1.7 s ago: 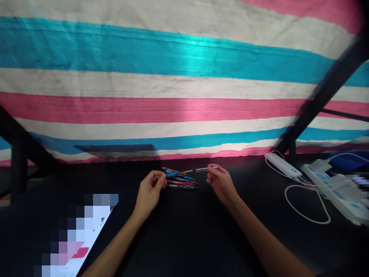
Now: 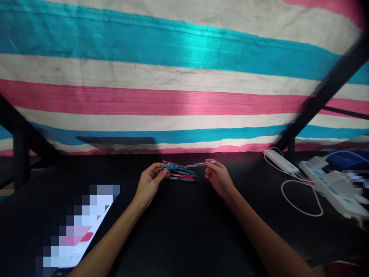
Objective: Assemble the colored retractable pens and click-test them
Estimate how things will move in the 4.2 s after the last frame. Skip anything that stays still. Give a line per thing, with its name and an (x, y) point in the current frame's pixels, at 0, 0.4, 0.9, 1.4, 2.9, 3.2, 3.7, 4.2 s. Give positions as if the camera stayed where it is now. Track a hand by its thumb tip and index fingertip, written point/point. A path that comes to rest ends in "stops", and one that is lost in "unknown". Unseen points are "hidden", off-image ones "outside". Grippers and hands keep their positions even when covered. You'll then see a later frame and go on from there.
blue-grip pen with pink top: (186, 166) (186, 170) (186, 176) (184, 172) (185, 171) (184, 172) (180, 176) (179, 176)
left hand: (169, 171)/(167, 167) (172, 173)/(170, 169) (174, 176)/(172, 172) (172, 174)/(171, 171) (172, 173)/(169, 170) (171, 173)/(169, 171) (167, 166)/(166, 180) (163, 168)/(156, 183)
right hand: (207, 163)/(207, 161) (199, 170)/(199, 166) (196, 170)/(198, 181) (197, 171)/(198, 166) (198, 168)/(196, 175) (197, 171)/(198, 179) (194, 177)/(190, 172) (192, 178)/(192, 185)

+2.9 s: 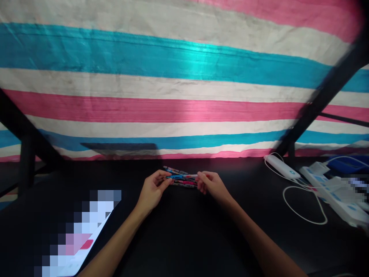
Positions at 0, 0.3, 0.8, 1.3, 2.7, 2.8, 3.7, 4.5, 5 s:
blue-grip pen with pink top: (186, 177) (185, 177) (180, 181) (180, 182) (213, 181) (215, 184) (218, 185) stops
left hand: (173, 179)/(170, 176) (172, 179)/(170, 177) (168, 172)/(167, 186) (164, 173)/(157, 189) (191, 202)/(196, 192) (191, 202)/(196, 190) (186, 177)/(187, 168) (171, 182)/(172, 175) (170, 190)/(169, 194)
right hand: (198, 174)/(197, 181) (197, 177)/(199, 184) (195, 183)/(191, 178) (192, 184)/(193, 191) (221, 162)/(217, 167) (224, 160)/(223, 172) (223, 161)/(227, 174) (227, 162)/(230, 173) (226, 163)/(228, 175)

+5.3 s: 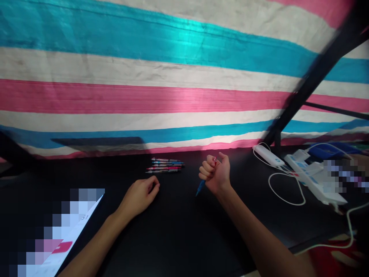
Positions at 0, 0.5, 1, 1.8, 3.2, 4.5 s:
gray-grip pen: (163, 172) (163, 172) (162, 176) (162, 179) (165, 174) (164, 174)
left hand: (158, 186)/(158, 189) (157, 184)/(159, 179) (157, 183)/(159, 179) (158, 183)/(162, 180) (158, 177)/(157, 171) (156, 177)/(156, 171)
right hand: (215, 155)/(217, 167) (215, 153)/(214, 163) (200, 172)/(196, 161) (193, 170)/(192, 170) (182, 175)/(181, 169) (184, 174)/(184, 169)

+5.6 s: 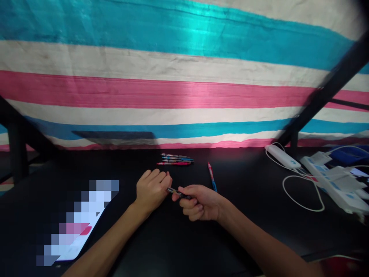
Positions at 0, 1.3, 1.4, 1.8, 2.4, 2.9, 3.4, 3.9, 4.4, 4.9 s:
gray-grip pen: (175, 192) (181, 174) (182, 170) (184, 175) (185, 176) (183, 178) (181, 171) stops
left hand: (169, 175)/(165, 187) (173, 178)/(173, 173) (171, 175)/(173, 168) (167, 177)/(173, 175) (172, 179)/(176, 176) (167, 178)/(170, 184) (166, 173)/(167, 180) (165, 173)/(167, 172) stops
right hand: (181, 190)/(177, 200) (187, 177)/(182, 176) (190, 174)/(187, 175) (195, 175)/(192, 181) (196, 173)/(193, 183) (193, 178)/(190, 184) (193, 172)/(190, 168) (197, 164)/(195, 173) (195, 170)/(194, 168) (195, 168)/(194, 165)

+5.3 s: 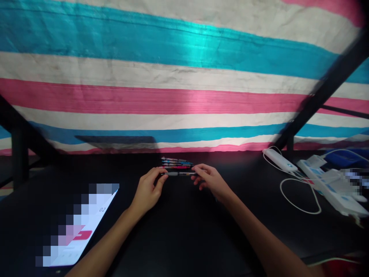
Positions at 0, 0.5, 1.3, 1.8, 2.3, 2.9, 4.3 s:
gray-grip pen: (179, 174) (180, 173) (183, 167) (183, 167) (183, 173) stops
left hand: (166, 175)/(168, 174) (166, 176)/(168, 175) (160, 171)/(161, 170) (161, 172)/(162, 171) (167, 177)/(168, 176) (169, 179)/(171, 176) (168, 177)/(169, 173)
right hand: (194, 171)/(193, 169) (194, 175)/(193, 171) (206, 168)/(207, 158) (206, 169)/(208, 155) (199, 175)/(200, 165) (195, 172)/(191, 171) (194, 171)/(194, 179)

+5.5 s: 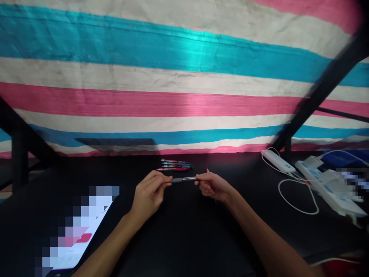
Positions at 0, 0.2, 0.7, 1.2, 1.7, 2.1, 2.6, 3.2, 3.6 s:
gray-grip pen: (184, 179) (186, 180) (193, 174) (201, 174) (215, 182) stops
left hand: (169, 182)/(174, 180) (170, 185)/(177, 182) (179, 189)/(181, 185) (181, 189)/(183, 187) (180, 191)/(183, 193) stops
right hand: (196, 176)/(196, 185) (197, 173)/(197, 183) (201, 164)/(196, 167) (208, 161)/(205, 167) (223, 160)/(227, 171) (222, 158)/(224, 170) (220, 159)/(222, 170) stops

